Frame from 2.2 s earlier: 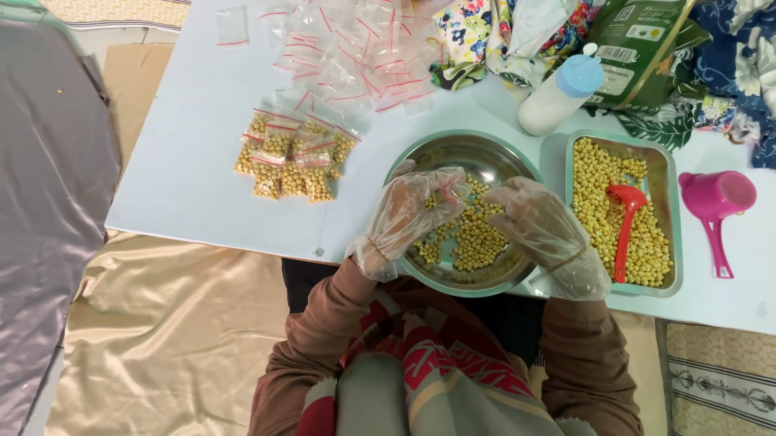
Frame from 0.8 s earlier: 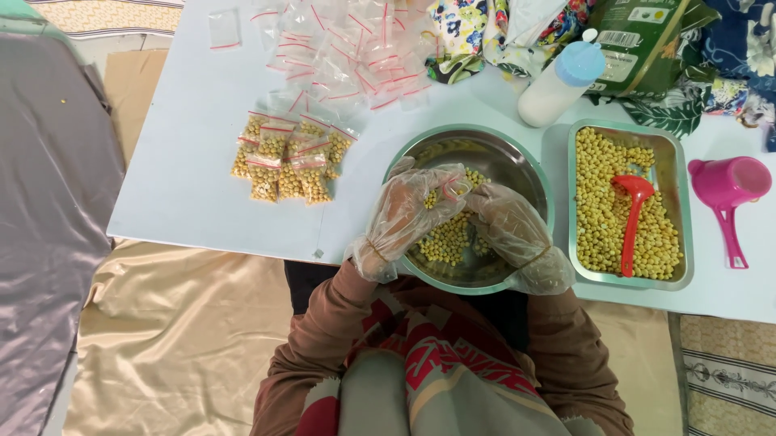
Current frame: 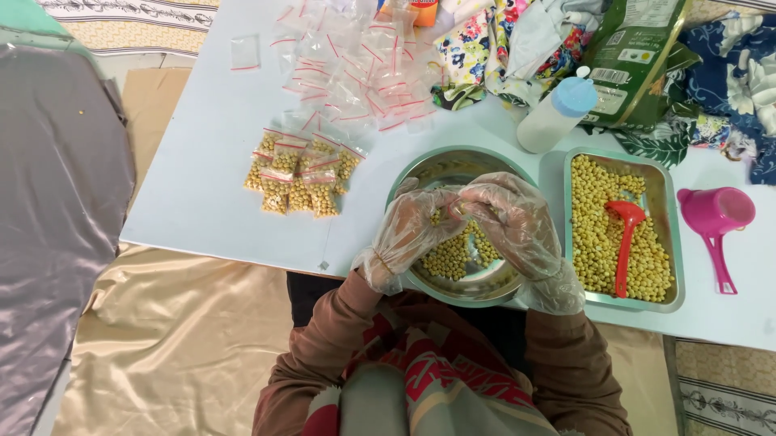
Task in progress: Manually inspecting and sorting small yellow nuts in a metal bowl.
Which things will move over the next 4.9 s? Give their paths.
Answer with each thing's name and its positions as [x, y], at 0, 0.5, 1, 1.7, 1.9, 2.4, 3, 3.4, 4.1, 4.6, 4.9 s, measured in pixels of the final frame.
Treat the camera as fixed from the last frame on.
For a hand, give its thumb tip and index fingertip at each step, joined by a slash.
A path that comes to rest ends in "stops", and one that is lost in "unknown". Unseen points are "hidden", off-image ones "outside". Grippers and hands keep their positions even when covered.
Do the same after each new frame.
left hand: [472, 224]/[465, 196] [467, 213]/[462, 185] [464, 214]/[459, 188] stops
right hand: [464, 204]/[462, 194] [455, 234]/[451, 199] [462, 225]/[461, 219] [444, 238]/[446, 200] [472, 227]/[464, 206] [480, 211]/[475, 203] [470, 212]/[472, 206] [474, 219]/[466, 202] [480, 247]/[484, 214] [456, 237]/[450, 205] [459, 252]/[437, 226]

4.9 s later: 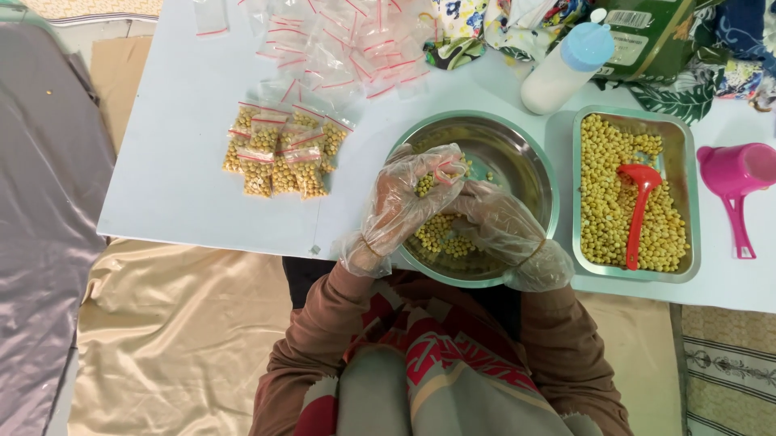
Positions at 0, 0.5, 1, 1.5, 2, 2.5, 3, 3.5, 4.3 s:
left hand: [461, 181]/[459, 155] [470, 189]/[459, 160] [474, 192]/[457, 160] [469, 192]/[462, 153] [463, 191]/[458, 154] [462, 195]/[462, 154] [468, 198]/[467, 156] [466, 189]/[460, 148] [470, 187]/[467, 149]
right hand: [461, 224]/[435, 198] [457, 215]/[456, 200] [464, 216]/[450, 196] [479, 171]/[474, 177] [454, 171]/[447, 163] [480, 223]/[484, 186] [466, 216]/[471, 205] [477, 180]/[465, 164] [457, 188]/[461, 152]

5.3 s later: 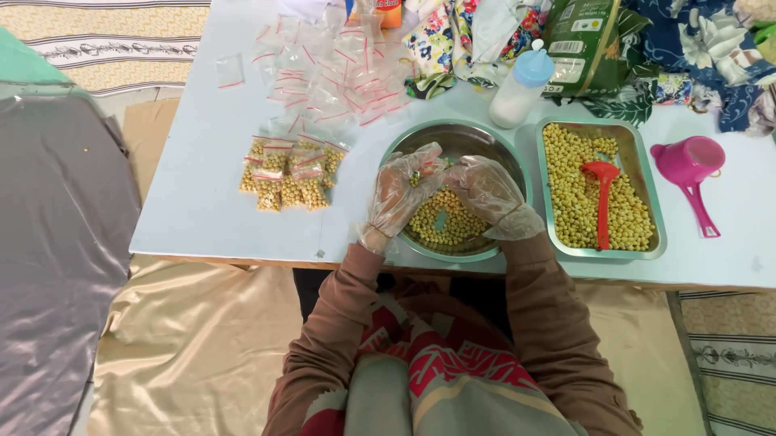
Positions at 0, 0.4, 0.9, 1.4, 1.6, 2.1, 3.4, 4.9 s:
small clear zip bag of yellow nuts: [422, 176] [420, 177] [419, 173] [415, 176] [415, 179] [421, 187] [402, 175] [418, 190]
left hand: [446, 177]/[441, 148] [444, 175]/[440, 146] [442, 172]/[436, 143] [437, 178]/[433, 152] [435, 186]/[434, 157] [443, 196]/[441, 165] [425, 172]/[418, 146] [427, 190]/[432, 161]
right hand: [453, 186]/[462, 189] [451, 185]/[447, 183] [426, 205]/[424, 190] [452, 166]/[449, 159] [459, 174]/[451, 161] [483, 176]/[491, 140] [434, 198]/[424, 176] [429, 184]/[427, 173]

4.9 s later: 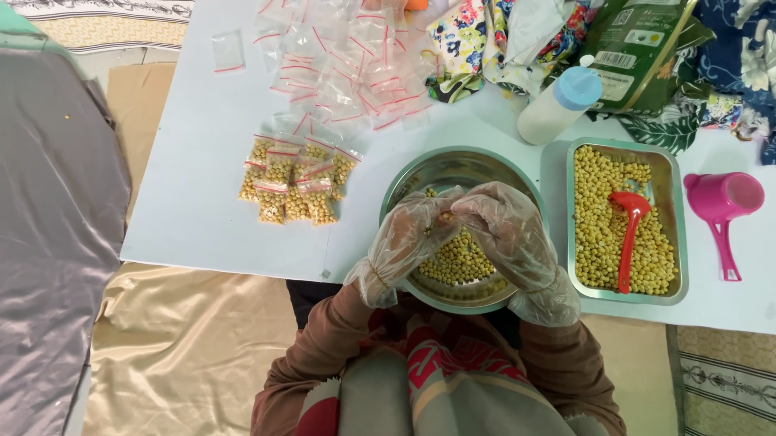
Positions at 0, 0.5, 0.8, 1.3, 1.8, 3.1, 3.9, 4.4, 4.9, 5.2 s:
small clear zip bag of yellow nuts: [441, 222] [450, 210] [445, 215] [443, 214] [446, 212] [458, 221] stops
left hand: [453, 224]/[461, 189] [466, 232]/[452, 166] [465, 231]/[458, 189] [468, 227]/[458, 193] [465, 226]/[456, 193] [452, 211]/[456, 196] [457, 214]/[459, 210] [457, 215]/[459, 211] [457, 217]/[459, 209] [458, 228]/[459, 215]
right hand: [456, 219]/[455, 206] [466, 213]/[462, 204] [473, 219]/[466, 205] [473, 208]/[464, 203] [459, 218]/[465, 197] [462, 210]/[466, 201] [465, 220]/[473, 220] [462, 218]/[467, 211] [457, 223]/[460, 216] [464, 222]/[464, 217]

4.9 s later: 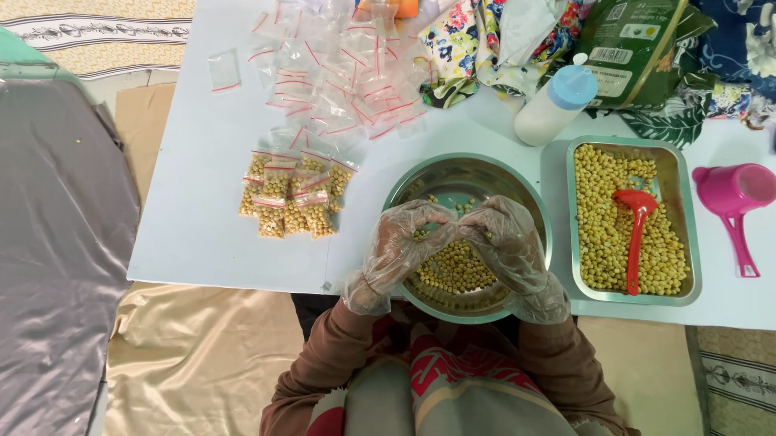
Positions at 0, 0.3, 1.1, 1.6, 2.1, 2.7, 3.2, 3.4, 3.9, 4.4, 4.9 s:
left hand: [455, 223]/[457, 215] [456, 233]/[457, 221] [445, 219]/[449, 216] [452, 224]/[455, 221] [451, 238]/[455, 227] [455, 250]/[455, 235] [453, 248]/[452, 231] [453, 248]/[451, 232] [455, 233]/[451, 222] [449, 222]/[452, 218] [457, 237]/[454, 226]

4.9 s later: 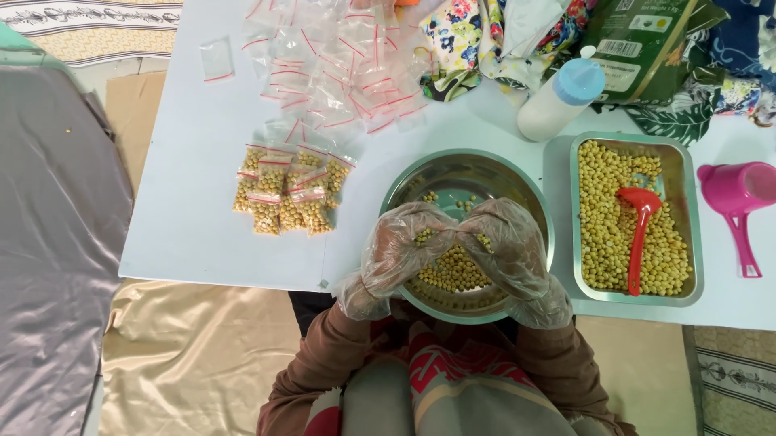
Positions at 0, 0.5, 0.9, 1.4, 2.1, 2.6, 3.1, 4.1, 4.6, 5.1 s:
left hand: [458, 233]/[455, 222] [456, 228]/[455, 215] [455, 228]/[457, 218] [455, 230]/[457, 219] [457, 228]/[456, 220] [472, 248]/[471, 216] [482, 251]/[464, 219] [451, 218]/[445, 212] [443, 211]/[447, 204] [454, 227]/[451, 214]
right hand: [452, 229]/[456, 220] [464, 227]/[471, 220] [464, 226]/[465, 222] [462, 232]/[465, 223] [456, 229]/[458, 221] [464, 225]/[464, 221] [474, 217]/[470, 218] [468, 218]/[465, 208] [465, 228]/[472, 224] [458, 231]/[465, 222]

